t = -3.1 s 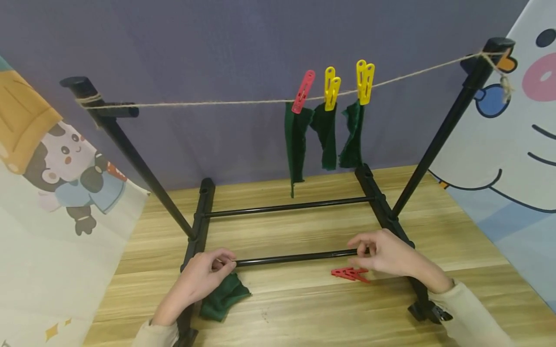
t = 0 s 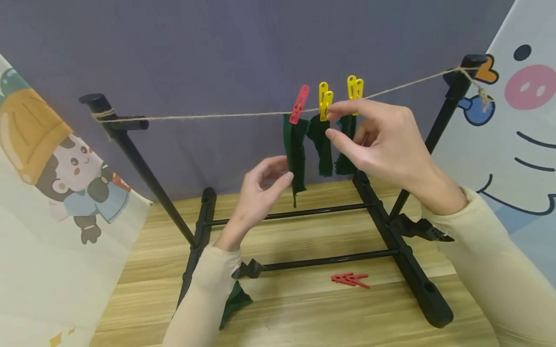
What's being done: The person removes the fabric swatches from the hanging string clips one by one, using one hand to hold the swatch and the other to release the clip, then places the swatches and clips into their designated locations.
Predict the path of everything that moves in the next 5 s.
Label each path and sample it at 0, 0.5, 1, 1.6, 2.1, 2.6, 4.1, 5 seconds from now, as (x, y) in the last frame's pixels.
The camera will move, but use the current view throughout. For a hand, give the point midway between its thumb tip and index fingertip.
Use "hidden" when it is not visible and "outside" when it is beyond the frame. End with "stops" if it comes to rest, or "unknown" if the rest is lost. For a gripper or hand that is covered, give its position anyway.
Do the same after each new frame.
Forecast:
long dark green fabric swatch: (295, 154) (295, 154) (296, 156) (294, 160) (290, 162) (288, 159) (283, 163) (278, 173)
red clothespin: (300, 104) (300, 104) (297, 107) (296, 111) (299, 112) (301, 108) (310, 97) (302, 129)
left hand: (292, 167) (290, 135) (298, 132) (299, 133) (296, 134) (294, 135) (288, 144) (282, 156)
right hand: (332, 125) (326, 86) (304, 94) (300, 101) (301, 104) (303, 104) (322, 92) (315, 129)

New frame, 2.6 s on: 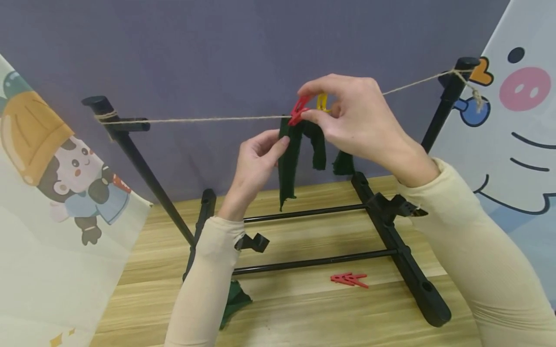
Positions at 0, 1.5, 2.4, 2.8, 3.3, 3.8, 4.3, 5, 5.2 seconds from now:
long dark green fabric swatch: (288, 160) (283, 163) (278, 174) (275, 180) (272, 186) (271, 190) (270, 197) (271, 201) (272, 202)
red clothespin: (300, 110) (310, 99) (302, 131) (300, 142) (297, 154) (299, 162) (300, 175) (303, 185) (304, 186)
left hand: (293, 136) (287, 145) (281, 156) (278, 162) (276, 169) (274, 174) (273, 181) (275, 185) (275, 186)
right hand: (302, 106) (321, 94) (314, 130) (312, 141) (308, 156) (311, 165) (312, 176) (315, 187) (315, 190)

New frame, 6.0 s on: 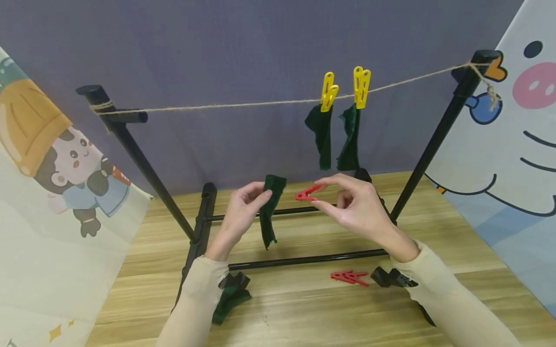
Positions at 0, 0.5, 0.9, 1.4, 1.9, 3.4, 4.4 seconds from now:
long dark green fabric swatch: (269, 208) (269, 215) (269, 221) (267, 225) (263, 232) (257, 259) (246, 283)
red clothespin: (308, 194) (309, 203) (311, 208) (310, 216) (312, 223) (322, 258) (328, 270)
left hand: (274, 191) (274, 198) (274, 204) (272, 208) (269, 215) (259, 247) (251, 273)
right hand: (317, 198) (319, 204) (322, 210) (321, 219) (322, 226) (331, 261) (336, 273)

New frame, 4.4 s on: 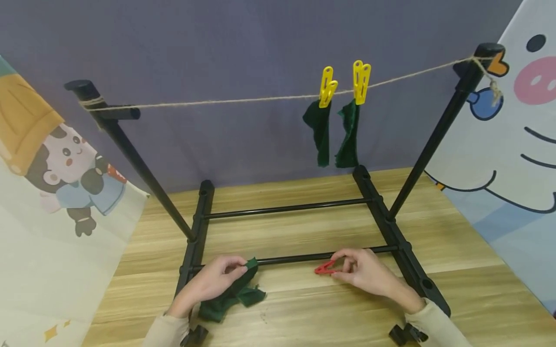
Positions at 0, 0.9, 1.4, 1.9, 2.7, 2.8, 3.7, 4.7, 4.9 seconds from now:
long dark green fabric swatch: (244, 282) (240, 290) (238, 298) stops
left hand: (249, 272) (243, 285) (237, 277) (239, 262) (250, 245) (252, 244) (263, 229) (281, 213) (283, 211)
right hand: (335, 271) (340, 281) (342, 272) (341, 255) (340, 237) (340, 234) (338, 211) (335, 195) (335, 193)

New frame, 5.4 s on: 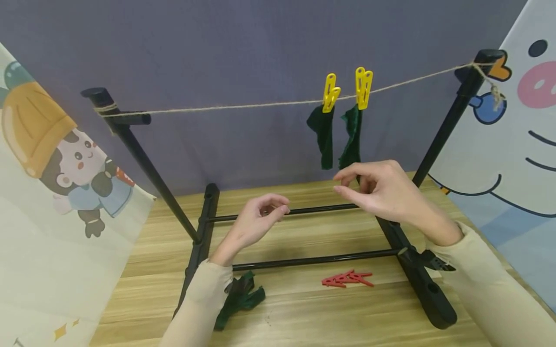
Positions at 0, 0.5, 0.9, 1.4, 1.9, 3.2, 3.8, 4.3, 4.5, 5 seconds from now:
tapered dark green fabric swatch: (323, 134) (323, 134) (323, 134) (323, 134) (323, 134) (324, 131) (322, 133) (321, 130) (317, 131) (302, 134)
yellow clothespin: (331, 94) (331, 94) (331, 94) (331, 94) (331, 94) (331, 92) (332, 97) (335, 91) (337, 90) (340, 87)
left hand: (291, 207) (296, 197) (302, 188) (307, 174) (315, 156) (336, 138) (329, 145) (331, 138) (327, 140) (312, 142)
right hand: (340, 187) (342, 169) (348, 152) (358, 125) (360, 98) (335, 89) (338, 93) (346, 85) (347, 81) (352, 77)

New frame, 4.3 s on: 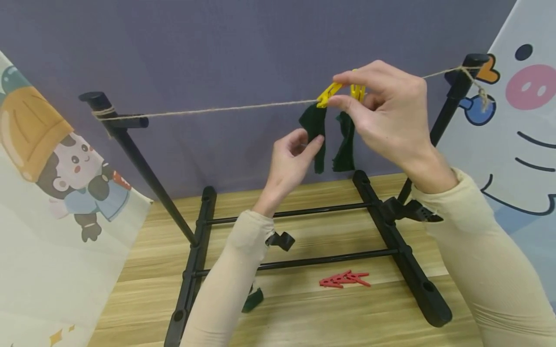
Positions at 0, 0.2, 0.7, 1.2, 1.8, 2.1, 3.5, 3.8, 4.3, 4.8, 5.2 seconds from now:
tapered dark green fabric swatch: (315, 132) (312, 133) (297, 136) (287, 141) (288, 158) (287, 164) (280, 190) (279, 191) (278, 197) (275, 202) (273, 207)
yellow clothespin: (328, 94) (330, 93) (332, 90) (328, 109) (322, 133) (320, 143) (316, 174) (315, 180) (315, 189) (316, 195) (317, 200)
left hand: (325, 140) (321, 142) (307, 144) (298, 147) (298, 159) (296, 166) (288, 193) (288, 195) (286, 200) (283, 205) (281, 211)
right hand: (338, 88) (339, 85) (344, 81) (342, 102) (332, 128) (330, 140) (324, 177) (323, 182) (323, 192) (324, 197) (325, 204)

